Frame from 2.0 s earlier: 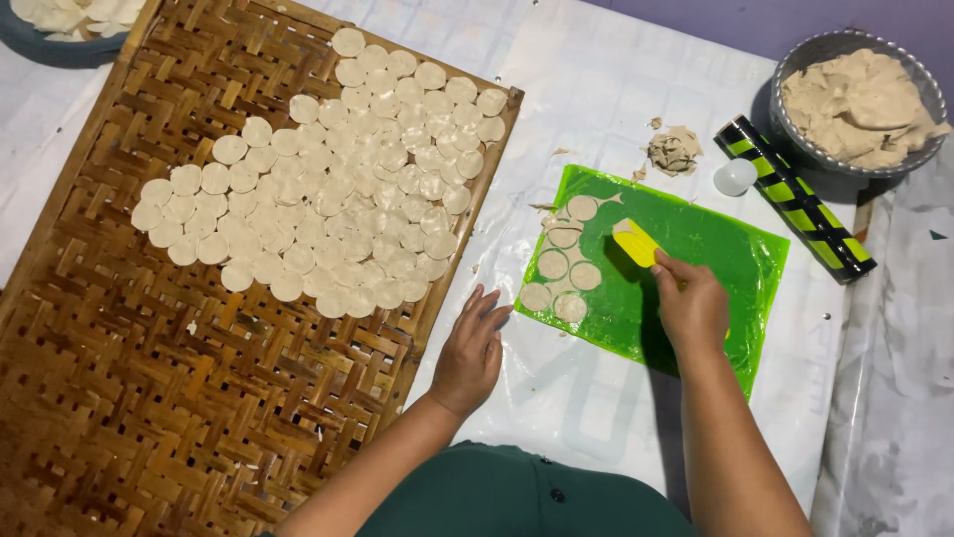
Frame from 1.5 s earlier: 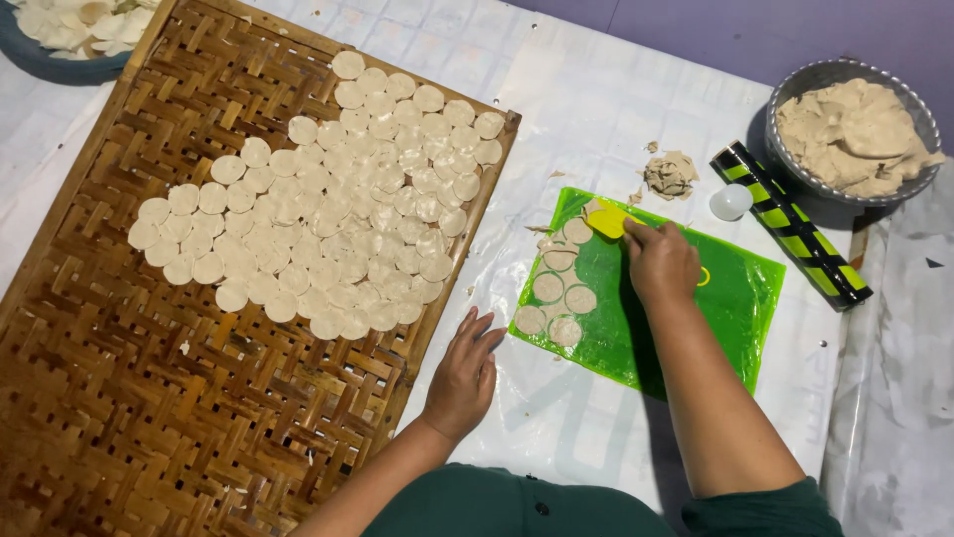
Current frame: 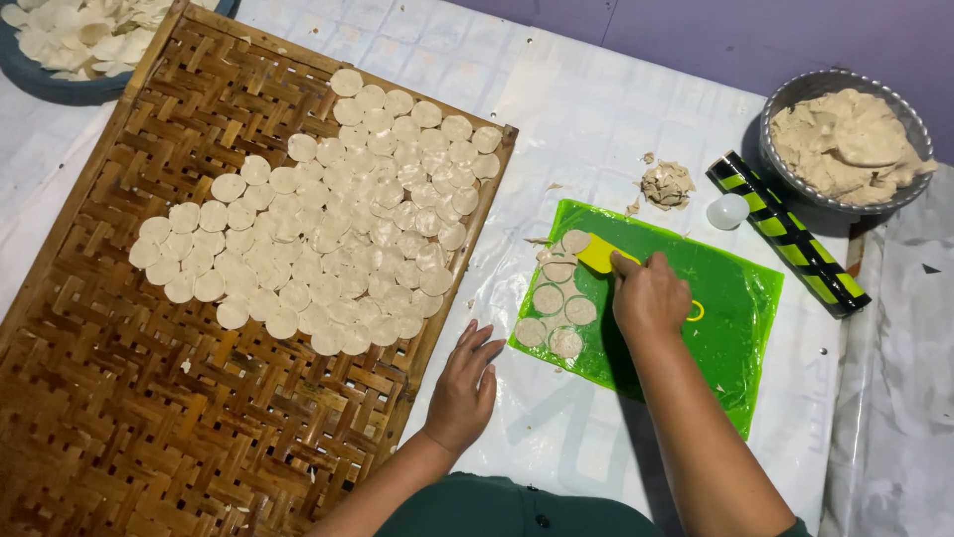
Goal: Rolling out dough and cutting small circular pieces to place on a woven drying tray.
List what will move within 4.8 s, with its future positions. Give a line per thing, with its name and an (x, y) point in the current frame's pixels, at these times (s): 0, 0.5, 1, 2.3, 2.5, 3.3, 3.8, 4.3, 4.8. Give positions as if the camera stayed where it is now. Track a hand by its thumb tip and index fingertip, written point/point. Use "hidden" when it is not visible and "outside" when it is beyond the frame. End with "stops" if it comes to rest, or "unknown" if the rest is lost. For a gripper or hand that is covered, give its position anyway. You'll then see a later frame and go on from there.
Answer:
yellow plastic spatula: (613, 261) (506, 309) (467, 334) (601, 318) (645, 304) (628, 326) (572, 349) (550, 353) (574, 348)
round dough disc: (575, 242) (494, 279) (370, 282) (144, 273) stops
round dough disc: (580, 310) (580, 310) (580, 310) (580, 310) (580, 310) (580, 310) (537, 322) (376, 297) (209, 290)
left hand: (489, 367)/(501, 343) (454, 283)/(480, 285) (370, 281)/(374, 273) (149, 272)/(96, 261) (260, 268)/(222, 240) (498, 347)/(503, 316) (520, 315)/(541, 323) (376, 293)/(375, 281) (209, 298)/(203, 289)
right hand: (618, 271)/(616, 261) (556, 307)/(545, 284) (546, 323)/(536, 299) (652, 329)/(653, 311) (678, 321)/(683, 307) (633, 338)/(630, 324) (598, 360)/(592, 335) (606, 351)/(604, 331) (625, 343)/(625, 325)

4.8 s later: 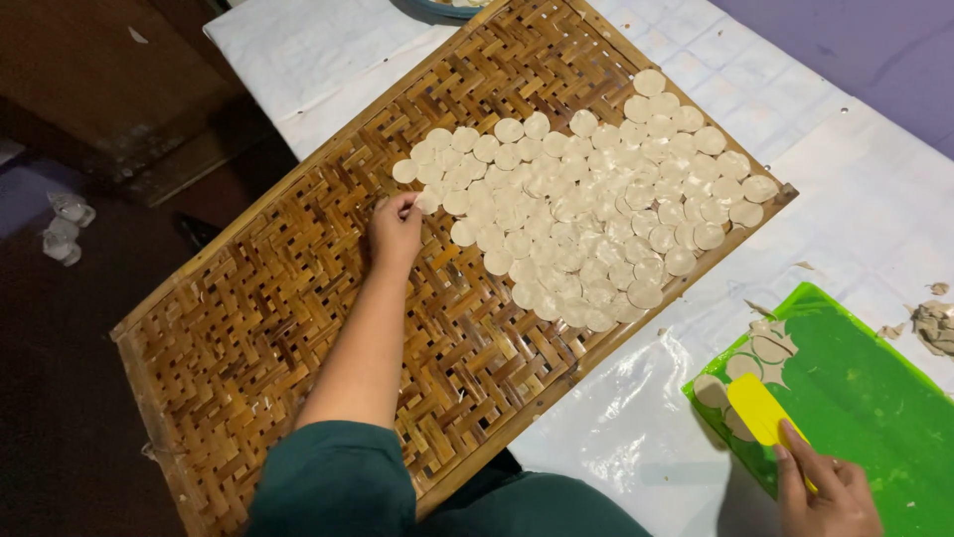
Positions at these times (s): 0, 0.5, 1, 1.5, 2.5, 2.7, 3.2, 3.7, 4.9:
yellow plastic spatula: (771, 425) (783, 430) (899, 431) (936, 385) outside outside outside outside (942, 455)
round dough disc: (426, 201) (411, 190) (393, 190) stops
ragged dough scrap: (771, 331) (771, 331) (771, 331) (771, 331) (758, 307) (823, 316) (933, 322) outside hidden
left hand: (423, 208)/(421, 199) (402, 199)/(400, 184) (480, 233)/(475, 198) (655, 390)/(681, 372) (653, 396)/(675, 379) stops
right hand: (783, 451)/(795, 434) (792, 465)/(805, 446) (866, 459)/(877, 449) (833, 388)/(854, 370) (751, 312)/(763, 307) (800, 323)/(805, 327) (925, 328)/(920, 327) outside (860, 485)/(832, 441)

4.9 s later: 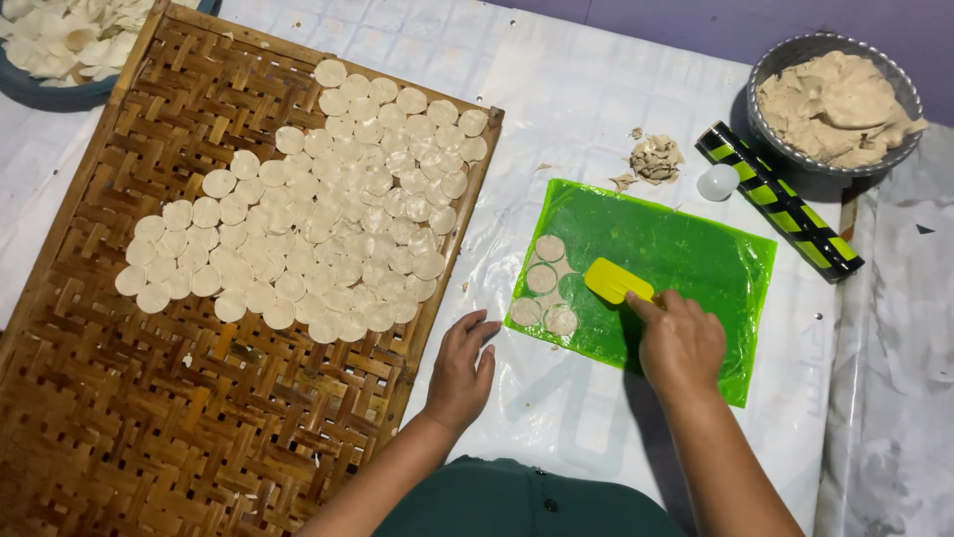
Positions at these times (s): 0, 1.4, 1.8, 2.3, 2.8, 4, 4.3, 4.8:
yellow plastic spatula: (632, 291) (661, 282) (642, 298) (630, 304) (645, 295) (652, 224) (680, 173) (642, 268)
small dough trimming: (549, 300) (549, 300) (549, 300) (553, 301) (516, 271) (612, 196) hidden hidden
left hand: (489, 350)/(496, 326) (503, 253)/(501, 249) (542, 299)/(539, 293) (559, 311)/(552, 296) (515, 278)/(511, 273) (527, 299)/(530, 259) (514, 324)/(520, 293) (499, 328)/(510, 307)
right hand: (660, 322)/(631, 300) (652, 320)/(637, 296) (642, 328)/(629, 307) (618, 333)/(612, 315) (635, 322)/(628, 305) (647, 254)/(650, 231) (681, 186)/(676, 193) (651, 304)/(637, 275)

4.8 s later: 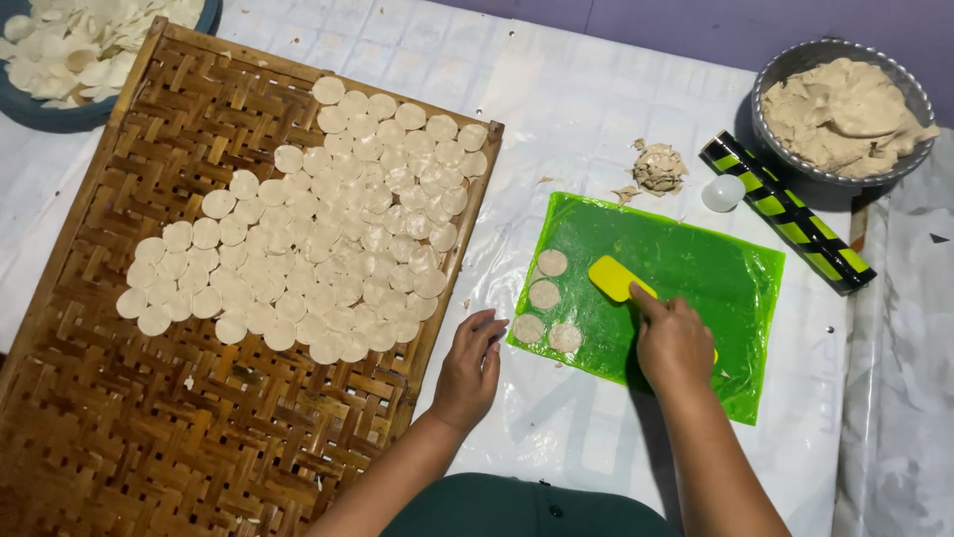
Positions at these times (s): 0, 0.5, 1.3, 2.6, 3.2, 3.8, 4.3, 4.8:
yellow plastic spatula: (628, 288) (594, 290) (548, 290) (612, 298) (627, 301) (625, 316) (588, 316) (561, 314)
round dough disc: (552, 263) (552, 263) (500, 276) (177, 230) (165, 227) stops
round dough disc: (544, 294) (544, 294) (544, 294) (544, 294) (544, 294) (544, 294) (544, 294) (521, 298)
left hand: (492, 344)/(503, 322) (489, 346)/(498, 326) (476, 283)/(504, 287) (150, 255)/(167, 228) (151, 258)/(149, 215) (311, 256)/(280, 210) (442, 323)/(442, 284) (468, 314)/(481, 303)
right hand: (646, 317)/(632, 287) (616, 304)/(596, 288) (570, 319)/(549, 289) (632, 321)/(628, 300) (648, 329)/(645, 311) (637, 335)/(637, 321) (611, 331)/(597, 316) (582, 339)/(570, 316)

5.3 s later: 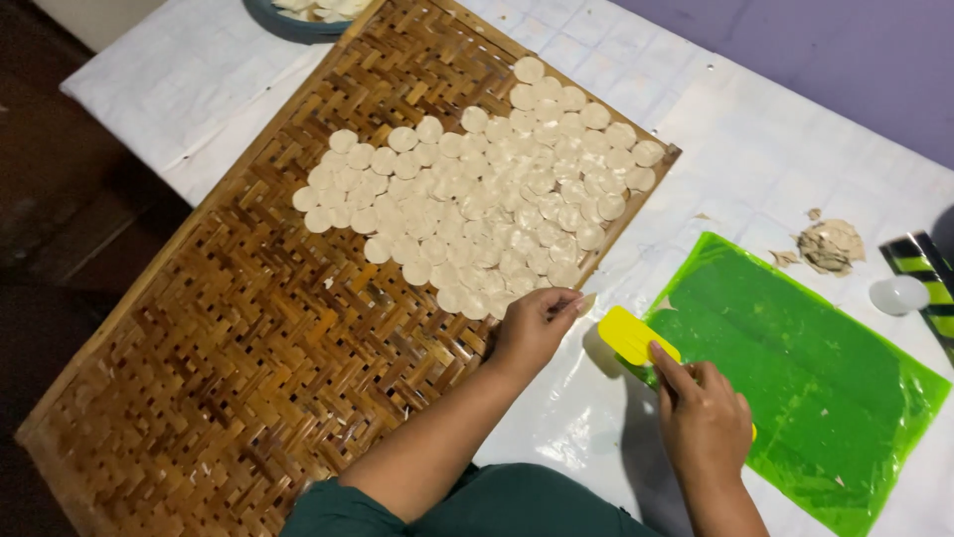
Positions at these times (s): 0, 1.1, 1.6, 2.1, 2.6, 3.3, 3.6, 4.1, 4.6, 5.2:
yellow plastic spatula: (647, 348) (715, 363) (719, 362) (746, 376) (713, 398) (697, 388) (736, 397) (699, 391) (671, 382) (675, 367)
round dough disc: (584, 303) (314, 148) stops
round dough disc: (663, 370) (663, 370) (663, 370) (663, 370) (663, 370) (663, 370) (663, 370) (663, 366) (634, 357) (469, 256)
left hand: (582, 305)/(581, 300) (298, 171)/(303, 144) (297, 186)/(291, 139) (388, 196)/(366, 143) (526, 274)/(527, 229) (598, 330)/(604, 309) (613, 347)/(621, 333) (608, 349)/(616, 335) (616, 347)/(623, 350) (471, 256)/(473, 249)
right hand: (660, 380)/(654, 352) (730, 394)/(732, 378) (734, 394)/(736, 376) (760, 402)/(763, 389) (728, 434)/(725, 407) (709, 415)/(710, 390) (747, 428)/(745, 406) (717, 418)/(710, 397) (691, 413)/(682, 384) (688, 401)/(687, 373)

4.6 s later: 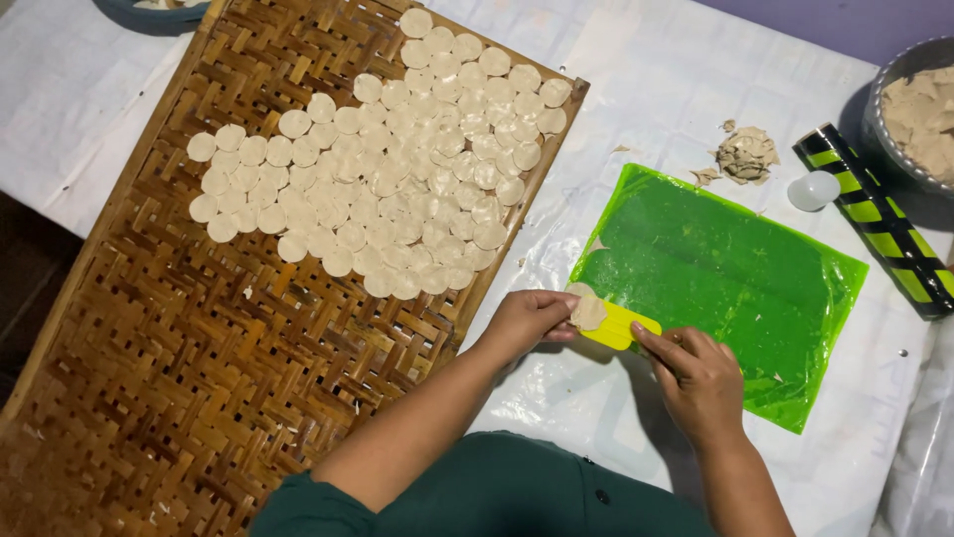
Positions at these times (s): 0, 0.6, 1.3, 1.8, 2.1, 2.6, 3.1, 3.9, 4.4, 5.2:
yellow plastic spatula: (626, 330) (629, 314) (659, 310) (667, 311) (662, 308) (649, 333) (626, 325) (595, 319) (617, 309) (657, 305)
round dough disc: (587, 312) (401, 240) (207, 187) (201, 182) stops
round dough disc: (578, 292) (578, 292) (578, 292) (578, 292) (578, 292) (578, 292) (578, 292) (551, 301) (321, 238) (206, 196)
left hand: (570, 303)/(579, 305) (404, 239)/(406, 231) (212, 188)/(209, 178) (194, 184)/(194, 174) (196, 186)/(154, 168) (407, 238)/(392, 204) (476, 278)/(473, 242) (537, 290)/(550, 296) (324, 238)/(324, 227) (201, 217)/(192, 196)
right hand: (650, 356)/(636, 330) (646, 344)/(640, 317) (679, 323)/(673, 307) (688, 329)/(683, 314) (682, 334)/(684, 316) (668, 358)/(665, 339) (642, 351)/(637, 331) (613, 347)/(606, 324) (636, 333)/(634, 312) (676, 324)/(671, 310)

